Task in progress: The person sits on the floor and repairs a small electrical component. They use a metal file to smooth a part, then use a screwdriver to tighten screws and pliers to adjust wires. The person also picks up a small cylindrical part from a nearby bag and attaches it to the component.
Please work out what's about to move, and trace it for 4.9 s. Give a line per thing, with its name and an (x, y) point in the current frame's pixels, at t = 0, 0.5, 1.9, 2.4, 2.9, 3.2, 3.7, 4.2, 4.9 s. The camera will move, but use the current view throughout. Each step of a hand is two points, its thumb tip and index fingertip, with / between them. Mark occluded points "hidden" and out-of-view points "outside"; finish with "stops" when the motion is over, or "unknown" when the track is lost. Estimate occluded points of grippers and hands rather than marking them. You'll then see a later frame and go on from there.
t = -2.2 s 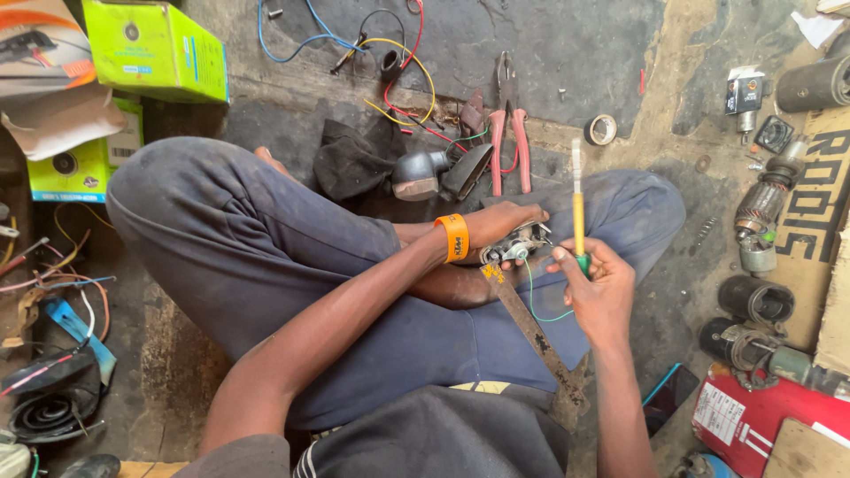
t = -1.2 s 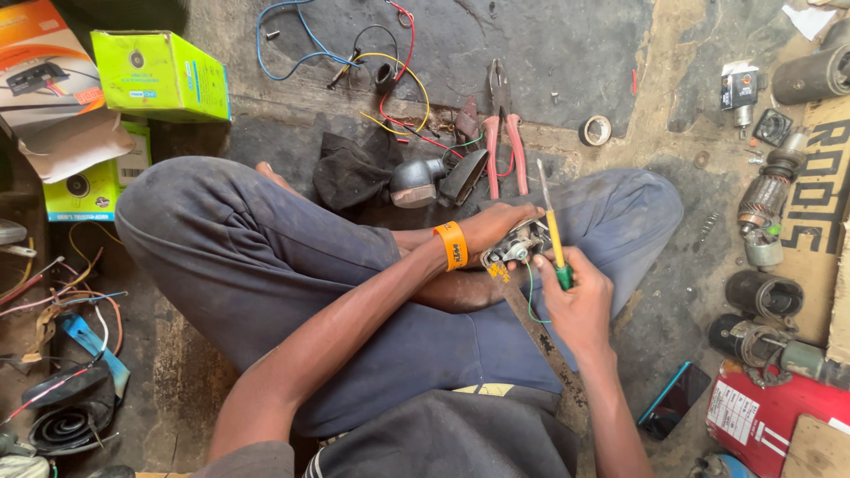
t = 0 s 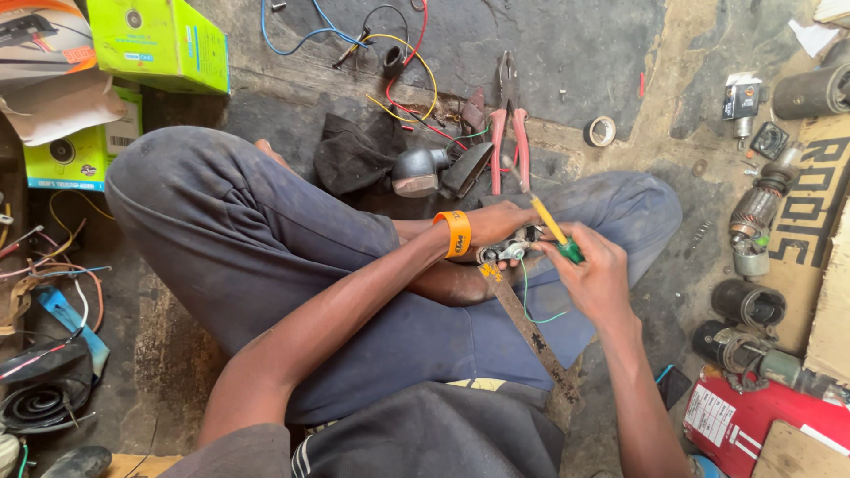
green-handled screwdriver with yellow shaft: (547, 216) (540, 208) (591, 303) (603, 292) (595, 293) (594, 284) (575, 293) (579, 308) (554, 312)
orange indicator lamp with metal back and green wire: (511, 247) (512, 240) (519, 220) (519, 225) (520, 230) (517, 240) (515, 247) (515, 257) (507, 249)
left hand: (538, 217)/(539, 244) (537, 205)/(542, 236) (543, 181)/(542, 205) (546, 187)/(545, 209) (550, 192)/(544, 214) (545, 198)/(531, 223) (538, 217)/(528, 232) (540, 233)/(528, 244) (536, 223)/(517, 234)
right hand: (542, 245)/(551, 229) (545, 240)/(551, 215) (618, 349)/(623, 311) (623, 337)/(633, 300) (622, 335)/(624, 297) (623, 340)/(618, 297) (605, 359)/(601, 316) (611, 366)/(600, 340) (578, 364)/(566, 341)

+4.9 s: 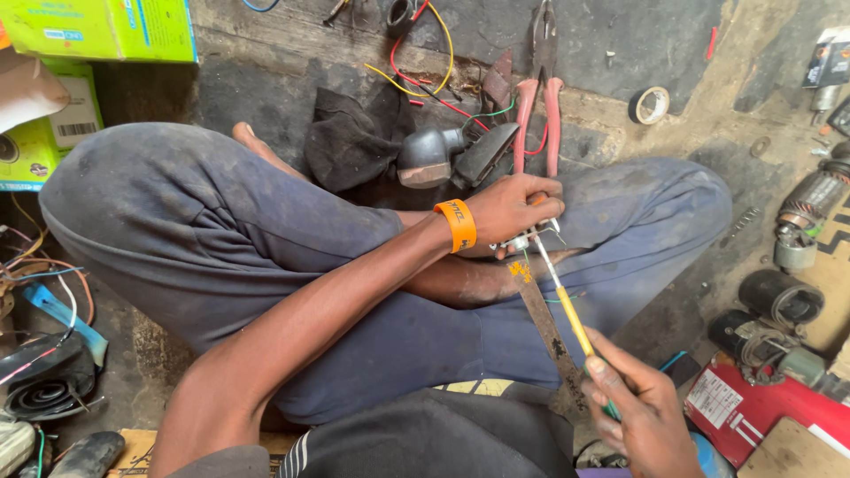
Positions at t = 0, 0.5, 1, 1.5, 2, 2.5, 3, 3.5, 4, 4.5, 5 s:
green-handled screwdriver with yellow shaft: (574, 320) (566, 322) (597, 338) (560, 334) (575, 336) (666, 130) (576, 102) stops
orange indicator lamp with metal back and green wire: (526, 234) (520, 235) (548, 233) (538, 220) (534, 220) (491, 134) (485, 143) (489, 184) (485, 156) (442, 87) (444, 57)
pliers with pink-red handles: (539, 90) (539, 90) (539, 90) (539, 90) (539, 90) (539, 90) (539, 90) (539, 80) (562, 63) (548, 83) (494, 117)
left hand: (561, 207)/(538, 216) (555, 210)/(539, 223) (587, 213)/(558, 223) (576, 199)/(559, 208) (574, 201)/(558, 211) (506, 70)/(516, 88) (516, 112)/(507, 111) (501, 190)/(499, 172) (503, 159)/(502, 148) (461, 72)/(454, 63) (458, 34)/(446, 25)
right hand: (591, 361)/(580, 331) (591, 367)/(559, 337) (615, 378)/(621, 341) (592, 358)/(599, 321) (600, 355)/(591, 317) (624, 126)/(634, 99) (584, 68)/(588, 49) (521, 92)/(546, 54) (529, 89)/(542, 48) (539, 91)/(510, 80) (509, 106)/(493, 92)

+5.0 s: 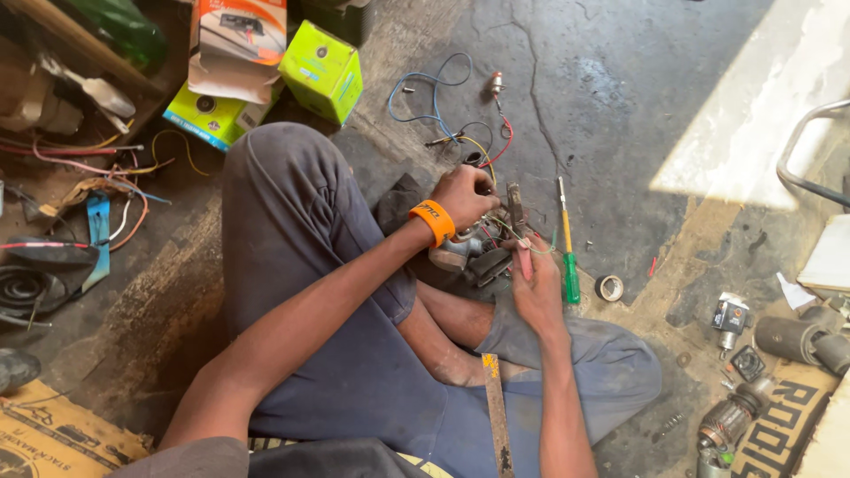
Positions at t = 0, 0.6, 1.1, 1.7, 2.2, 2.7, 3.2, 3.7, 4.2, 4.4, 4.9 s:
orange indicator lamp with metal back and green wire: (481, 212) (486, 229) (485, 226) (488, 228) (480, 231) (477, 232) (484, 236) (477, 238) (478, 243) (472, 246) (466, 252)
pliers with pink-red handles: (521, 236) (520, 243) (519, 237) (521, 241) (521, 241) (519, 238) (526, 247) (530, 248) (529, 252) (534, 256) (559, 239)
left hand: (496, 202)/(489, 196) (505, 216)/(498, 210) (503, 215)/(498, 208) (506, 218)/(501, 210) (501, 218)/(496, 211) (497, 218)/(488, 212) (499, 229)/(492, 221) (498, 228)/(490, 221) (500, 234)/(494, 226) (495, 239)/(493, 231) (495, 245)/(499, 244)
right hand: (515, 258)/(509, 244) (513, 275)/(507, 260) (522, 256)/(519, 232) (515, 268)/(512, 251) (511, 262)/(497, 271) (515, 269)/(505, 250) (513, 288)/(504, 281) (522, 299)/(500, 279) (519, 292)/(506, 286) (526, 299)/(511, 291) (542, 273)/(536, 254)

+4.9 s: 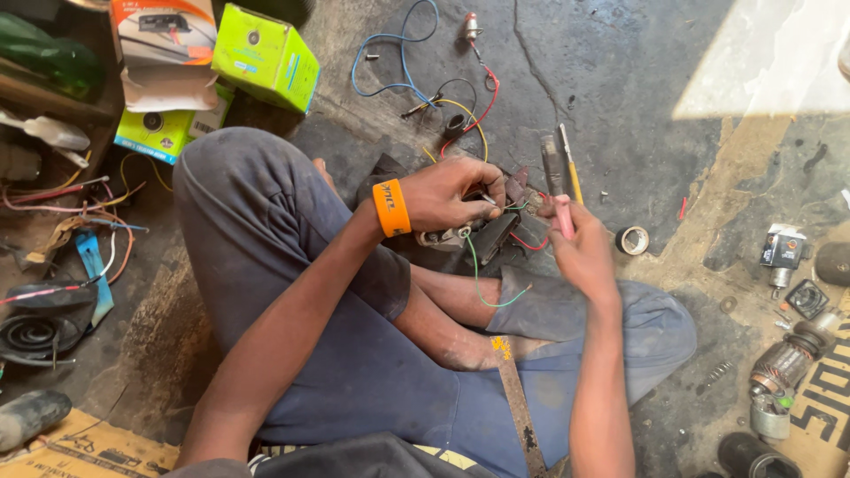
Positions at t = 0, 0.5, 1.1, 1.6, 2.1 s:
orange indicator lamp with metal back and green wire: (461, 226) (469, 205) (453, 140) (462, 123) (471, 137)
pliers with pink-red handles: (559, 198) (548, 194) (551, 184) (555, 173) (557, 179)
left hand: (491, 214)/(496, 211) (488, 200)/(486, 192) (462, 150)/(471, 131) (489, 127)/(476, 119) (486, 138)/(484, 132)
right hand: (555, 230)/(546, 211) (543, 221)/(553, 197) (546, 201)/(556, 186) (557, 187)/(566, 174) (567, 194)/(573, 182)

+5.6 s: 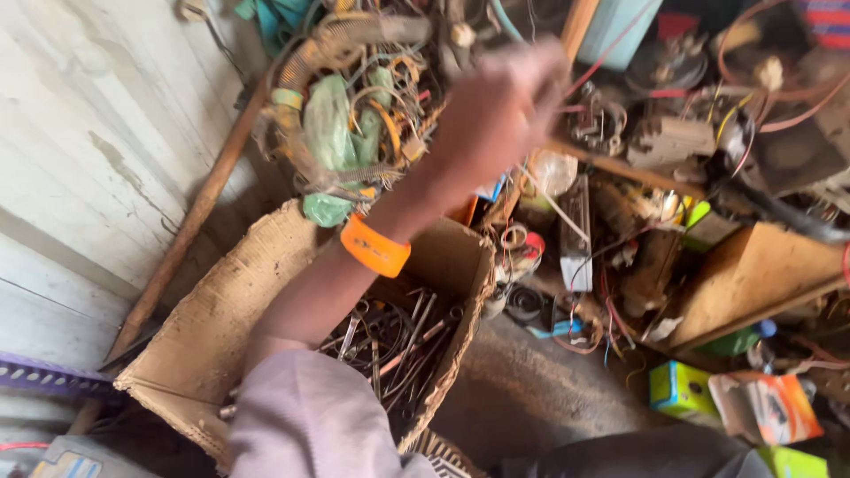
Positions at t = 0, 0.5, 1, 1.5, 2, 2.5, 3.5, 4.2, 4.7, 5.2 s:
left hand: (567, 100)/(563, 99) outside outside outside outside outside outside outside outside outside

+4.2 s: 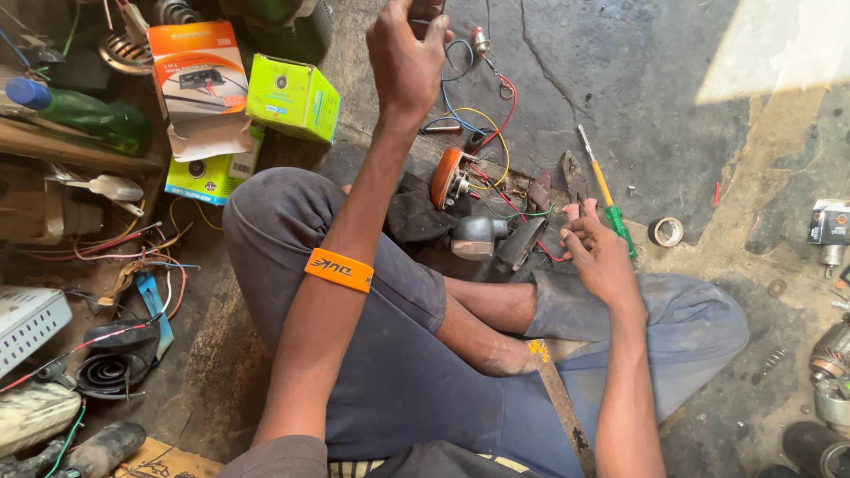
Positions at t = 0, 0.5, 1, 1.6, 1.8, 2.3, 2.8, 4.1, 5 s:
pliers with pink-red handles: (579, 207) (580, 207) (580, 208) (581, 208) (579, 208) (576, 216) (599, 220) stops
length of blue wire: (453, 73) (450, 73) (449, 78) (408, 131) (424, 101) (418, 100) (495, 126) (432, 81) (380, 81)
left hand: (443, 15)/(434, 6) (438, 12)/(431, 4) (447, 20)/(430, 14) (452, 75)/(458, 72) (442, 20)/(445, 29) outside/(442, 7) (496, 44)/(507, 46) outside outside
right hand: (564, 233)/(564, 234) (559, 236)/(560, 234) (559, 237)/(560, 236) (562, 236)/(562, 234) (561, 236)/(561, 235) (566, 235)/(582, 204) (491, 169)/(527, 109) (525, 186)/(541, 181) (596, 190)/(593, 187)

